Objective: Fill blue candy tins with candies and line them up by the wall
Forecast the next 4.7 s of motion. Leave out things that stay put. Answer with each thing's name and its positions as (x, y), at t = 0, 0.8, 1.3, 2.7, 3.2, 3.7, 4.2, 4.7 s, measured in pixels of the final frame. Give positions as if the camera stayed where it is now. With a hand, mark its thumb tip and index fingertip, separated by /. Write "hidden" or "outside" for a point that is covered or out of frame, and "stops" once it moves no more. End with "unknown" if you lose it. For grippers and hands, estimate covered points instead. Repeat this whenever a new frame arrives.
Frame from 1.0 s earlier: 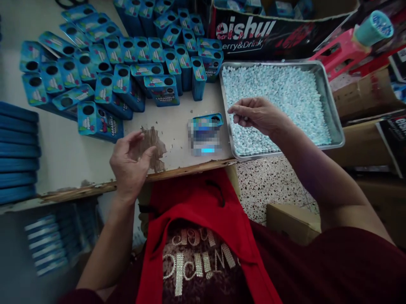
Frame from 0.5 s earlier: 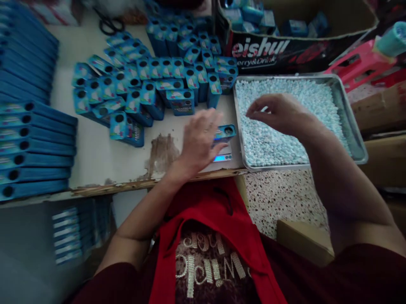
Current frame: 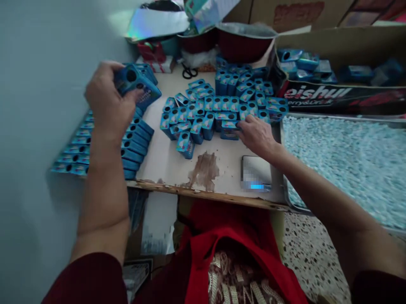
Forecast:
blue candy tin: (136, 84) (147, 107) (153, 121) stops
blue candy tin: (230, 128) (266, 166) (255, 163) (294, 155) (296, 153) (304, 154) (312, 157) (255, 162)
right hand: (237, 131)/(235, 129) (271, 172)/(270, 172) (285, 169)/(285, 151) (364, 124)/(338, 133) outside/(375, 141) (346, 148)/(350, 151) (351, 150)/(359, 149) (315, 153)/(317, 157)

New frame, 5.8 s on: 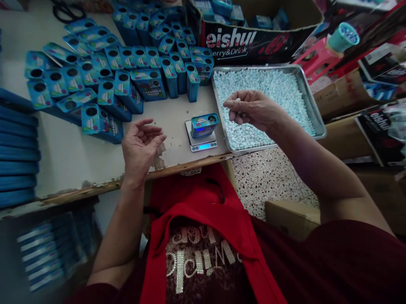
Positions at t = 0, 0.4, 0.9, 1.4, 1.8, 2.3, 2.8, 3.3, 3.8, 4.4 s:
blue candy tin: (205, 125) (205, 125) (205, 125) (216, 111) (219, 110) (214, 109) (218, 110) (221, 111) (199, 99) outside
left hand: (168, 137)/(152, 122) (166, 138)/(154, 127) (200, 134)/(183, 118) (209, 117)/(220, 110) (211, 118)/(222, 112) (210, 121)/(222, 115) (213, 117)/(224, 111) (215, 116)/(226, 112) (200, 106)/(192, 92) outside
right hand: (220, 101)/(231, 97) (217, 104)/(219, 90) (232, 105)/(238, 90) (226, 107)/(226, 109) (229, 114)/(229, 109) (220, 113)/(220, 112) (225, 116)/(224, 107) (225, 114)/(227, 109) (240, 104)/(242, 100) (144, 114)/(141, 112)

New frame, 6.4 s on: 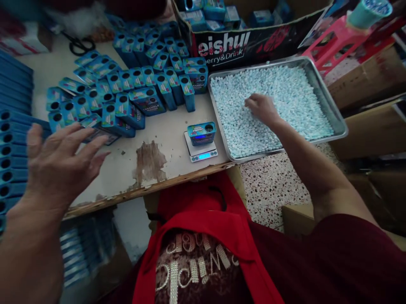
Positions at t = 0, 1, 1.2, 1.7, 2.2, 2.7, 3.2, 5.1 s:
blue candy tin: (202, 133) (202, 133) (202, 133) (202, 133) (199, 132) outside (26, 108) hidden
left hand: (111, 153)/(110, 143) (196, 145)/(186, 127) (189, 146)/(179, 128) (168, 150)/(159, 133) (202, 141)/(195, 121) outside (26, 100)/(31, 98) unknown
right hand: (245, 101)/(246, 106) (233, 114)/(235, 116) (231, 110)/(237, 110) (216, 110)/(219, 115) (207, 114)/(210, 112) (217, 99)/(230, 111) (146, 104)/(139, 105) (240, 128)/(241, 111)

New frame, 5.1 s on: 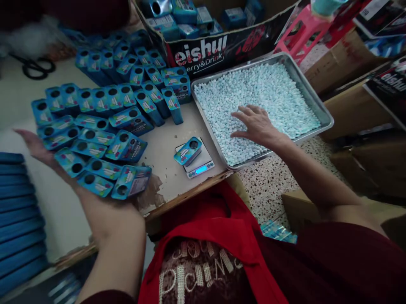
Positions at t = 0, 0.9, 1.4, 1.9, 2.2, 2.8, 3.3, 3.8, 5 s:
right hand: (232, 132)/(230, 115) (255, 85)/(251, 106) (207, 85)/(206, 110) (173, 101)/(186, 124) (165, 100)/(183, 117) (228, 104)/(234, 104) (225, 121)/(230, 123) (192, 136)/(209, 132) (206, 123)/(215, 115)

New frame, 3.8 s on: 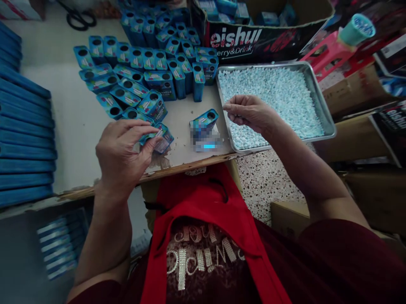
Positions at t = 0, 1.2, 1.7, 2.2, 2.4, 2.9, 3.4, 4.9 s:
blue candy tin: (204, 122) (204, 122) (204, 122) (204, 122) (204, 122) (204, 122) (205, 122) outside
blue candy tin: (161, 138) (161, 138) (161, 138) (161, 138) (161, 138) (161, 138) (161, 138) (171, 135)
left hand: (158, 134)/(158, 132) (142, 145)/(143, 136) (181, 139)/(181, 119) (194, 138)/(195, 118) (191, 138)/(192, 120) (189, 137)/(189, 120) (202, 130)/(202, 109) (6, 9)/outside
right hand: (213, 106)/(228, 108) (225, 103)/(236, 96) (218, 98)/(231, 99) (213, 114)/(211, 111) (210, 112)/(209, 116) (212, 105)/(209, 110) (220, 110)/(216, 109) (178, 139)/(187, 148)

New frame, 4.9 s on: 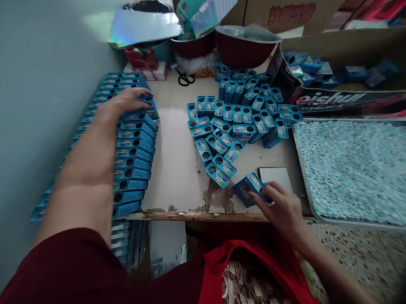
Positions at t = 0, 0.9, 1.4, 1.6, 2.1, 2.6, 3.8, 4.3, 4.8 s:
blue candy tin: (250, 188) (286, 177) (286, 177) (286, 177) (275, 173) (312, 168) (282, 172) (282, 179) (282, 179)
right hand: (252, 190)/(259, 201) (319, 172)/(315, 149) (315, 172)/(312, 168) (337, 159)/(344, 166) (348, 143)/(334, 152) (398, 126)/(356, 139) (339, 151)/(347, 152) (318, 165)/(322, 163) (320, 168)/(317, 165)

